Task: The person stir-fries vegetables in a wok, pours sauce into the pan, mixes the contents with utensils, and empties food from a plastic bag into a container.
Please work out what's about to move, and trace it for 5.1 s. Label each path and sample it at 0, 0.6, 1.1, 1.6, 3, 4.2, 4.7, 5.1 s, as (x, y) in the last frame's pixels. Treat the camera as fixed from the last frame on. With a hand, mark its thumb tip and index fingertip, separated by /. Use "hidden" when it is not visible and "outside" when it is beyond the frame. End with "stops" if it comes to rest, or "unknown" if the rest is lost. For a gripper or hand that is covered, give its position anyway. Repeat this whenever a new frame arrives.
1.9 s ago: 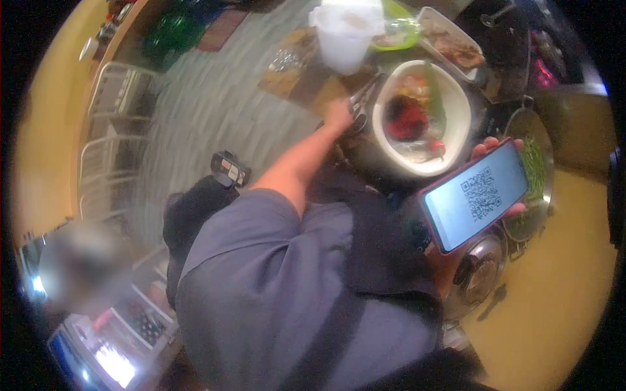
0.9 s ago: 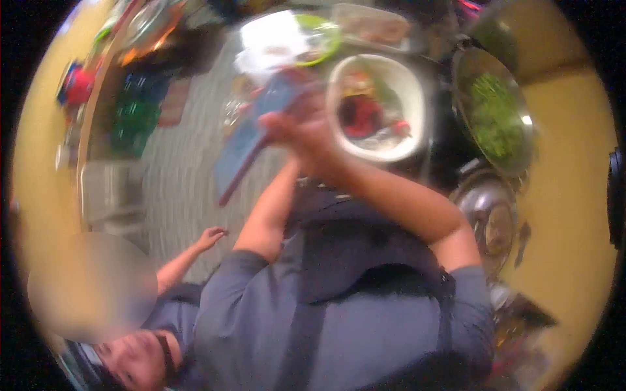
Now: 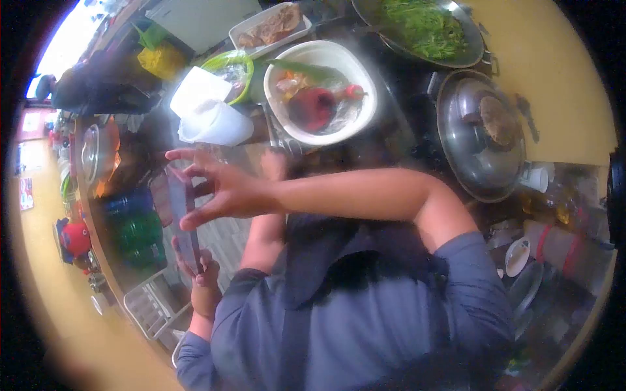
smartphone in a dark red case: (184, 217) (130, 309) (130, 309) hidden hidden hidden hidden hidden
long metal serving spoon: (271, 132) (265, 142) (258, 148) (317, 59) outside outside (395, 16) outside
long metal spatula: (377, 34) (362, 23) (396, 8) (455, 0) (494, 1) (499, 7) (481, 27) (480, 10)
sliced green vegetables: (424, 27) (424, 27) (424, 27) (424, 27) (451, 15) (453, 17) (430, 23) (440, 14)
left hand: (199, 220)/(210, 218) (271, 167)/(266, 169) (273, 179)/(265, 182) (319, 76)/(308, 74) outside outside (391, 20)/(388, 17) outside
right hand: (190, 226)/(174, 156) (345, 45)/(341, 30) (369, 17)/(372, 13) outside outside outside/(511, 3) (498, 15)/(491, 21) outside/(487, 4)

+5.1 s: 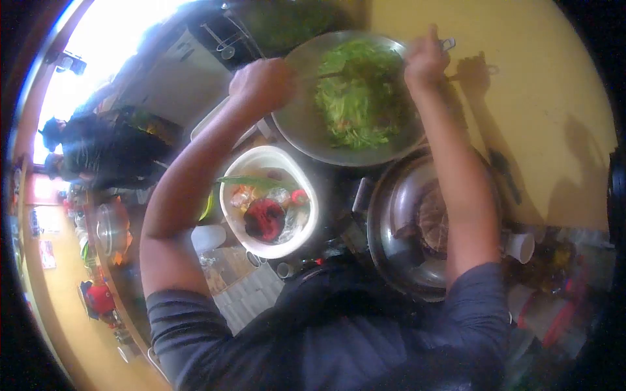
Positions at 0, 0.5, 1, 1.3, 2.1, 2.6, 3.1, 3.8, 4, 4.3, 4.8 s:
long metal serving spoon: (305, 78) (291, 94) (297, 75) (263, 105) (301, 75) (307, 98) (291, 79) (320, 97) (299, 77) (269, 78) (311, 95)
long metal spatula: (411, 65) (427, 63) (421, 53) (441, 62) (411, 50) (417, 75) (421, 54) (419, 77) (421, 57) (426, 59) (413, 65)
left hand: (289, 83)/(283, 84) (278, 96)/(276, 95) (272, 81)/(280, 77) (253, 107)/(250, 110) (274, 83)/(277, 78) (298, 101)/(293, 100) (265, 87)/(269, 81) (316, 106)/(304, 105) (291, 86)/(282, 83) (263, 95)/(259, 90) (311, 102)/(305, 95)
right hand: (429, 29)/(421, 48) (436, 34)/(433, 43) (438, 22)/(436, 48) (447, 31)/(443, 50) (424, 18)/(420, 36) (432, 46)/(426, 54) (427, 20)/(428, 43) (441, 44)/(434, 62) (438, 23)/(435, 49) (425, 25)/(428, 34) (422, 40)/(421, 48)

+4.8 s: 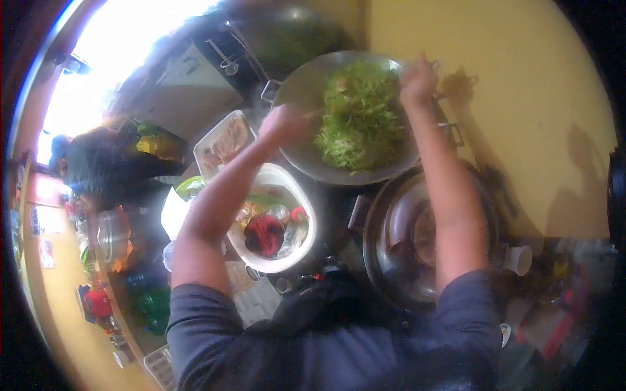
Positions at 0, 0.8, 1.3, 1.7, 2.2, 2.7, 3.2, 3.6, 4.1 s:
long metal serving spoon: (309, 115) (318, 137) (297, 88) (298, 107) (293, 95) (308, 130) (296, 100) (278, 140) (312, 110)
long metal spatula: (408, 84) (415, 102) (417, 76) (410, 84) (421, 75) (413, 99) (410, 73) (433, 97) (411, 88)
left hand: (309, 122)/(304, 115) (313, 144)/(312, 141) (272, 102)/(276, 97) (292, 113)/(291, 111) (263, 103)/(271, 99) (307, 137)/(305, 132) (274, 108)/(270, 106) (275, 152)/(281, 145) (293, 118)/(286, 117)
right hand: (416, 59)/(415, 67) (431, 69)/(426, 84) (428, 35)/(425, 56) (428, 58)/(429, 52) (439, 44)/(438, 70) (422, 71)/(419, 78) (422, 28)/(415, 46) (427, 62)/(430, 65) (424, 53)/(420, 76)

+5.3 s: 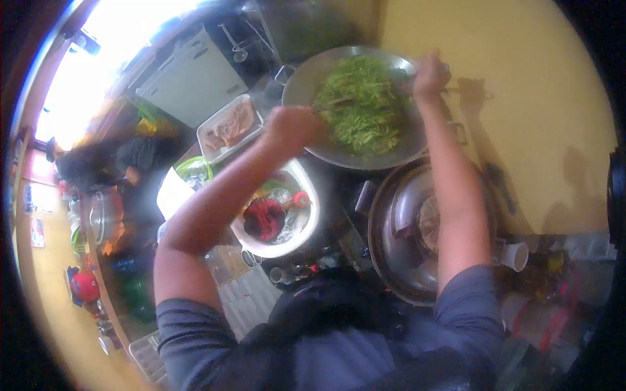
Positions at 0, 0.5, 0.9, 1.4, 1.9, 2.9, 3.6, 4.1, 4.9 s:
long metal serving spoon: (328, 108) (313, 92) (315, 82) (322, 139) (305, 155) stops
long metal spatula: (415, 83) (418, 73) (416, 68) (380, 157) (350, 209) hidden hidden hidden hidden
left hand: (303, 131)/(306, 122) (311, 92)/(309, 88) (288, 95)/(292, 88) (317, 156)/(315, 146) (268, 226)/(270, 212) (282, 345)/(289, 345) (363, 342)/(368, 339) (384, 303)/(388, 299) (358, 388)/(367, 386)
right hand: (430, 55)/(421, 64) (436, 52)/(427, 60) (428, 48)/(430, 71) (361, 178)/(374, 175) (359, 218)/(361, 207) (327, 367)/(331, 367) (306, 380)/(306, 379) (277, 379)/(277, 377) (345, 382)/(355, 384)

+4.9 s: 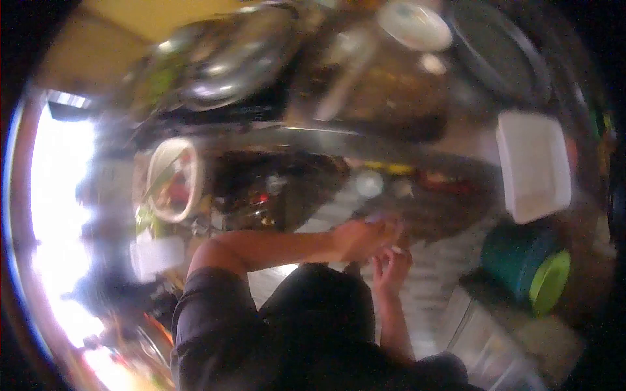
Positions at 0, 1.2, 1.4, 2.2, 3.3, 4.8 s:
large oyster sauce bottle: (381, 233) (123, 188) (106, 153) (131, 54) (150, 44) (141, 52)
left hand: (379, 244)/(389, 230) (85, 179)/(100, 194) (86, 154)/(97, 161) (115, 79)/(129, 55) (137, 62)/(148, 46) (131, 68)/(145, 52)
right hand: (374, 258)/(387, 249) (114, 176)/(112, 172) (96, 148)/(98, 138) (119, 67)/(132, 65) (136, 53)/(147, 52) (128, 60)/(142, 57)

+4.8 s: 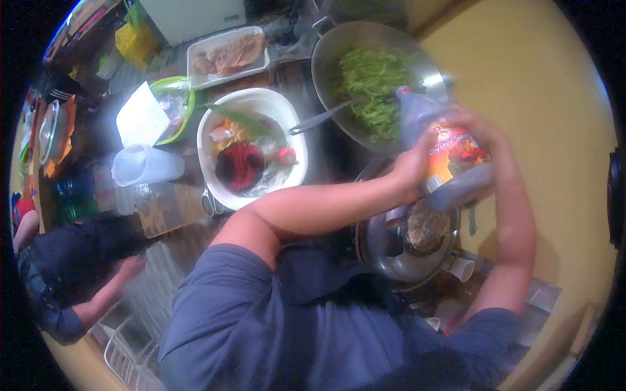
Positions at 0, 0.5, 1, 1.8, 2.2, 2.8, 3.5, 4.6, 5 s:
large oyster sauce bottle: (447, 150) (448, 157) (448, 155) (369, 210) (266, 275) (251, 338) (293, 340) (318, 287) hidden
left hand: (429, 133)/(445, 146) (432, 138)/(444, 150) (431, 138)/(444, 151) (372, 150)/(368, 93) (235, 308)/(234, 283) (232, 347)/(240, 338) (291, 351)/(304, 347) (247, 307)/(248, 299) (254, 310)/(258, 302)
right hand: (444, 122)/(437, 113) (445, 126)/(441, 113) (443, 126)/(437, 112) (429, 201)/(432, 179) (297, 254)/(283, 237) (248, 336)/(255, 330) (295, 341)/(299, 338) (316, 285)/(320, 286) (281, 314)/(283, 308)

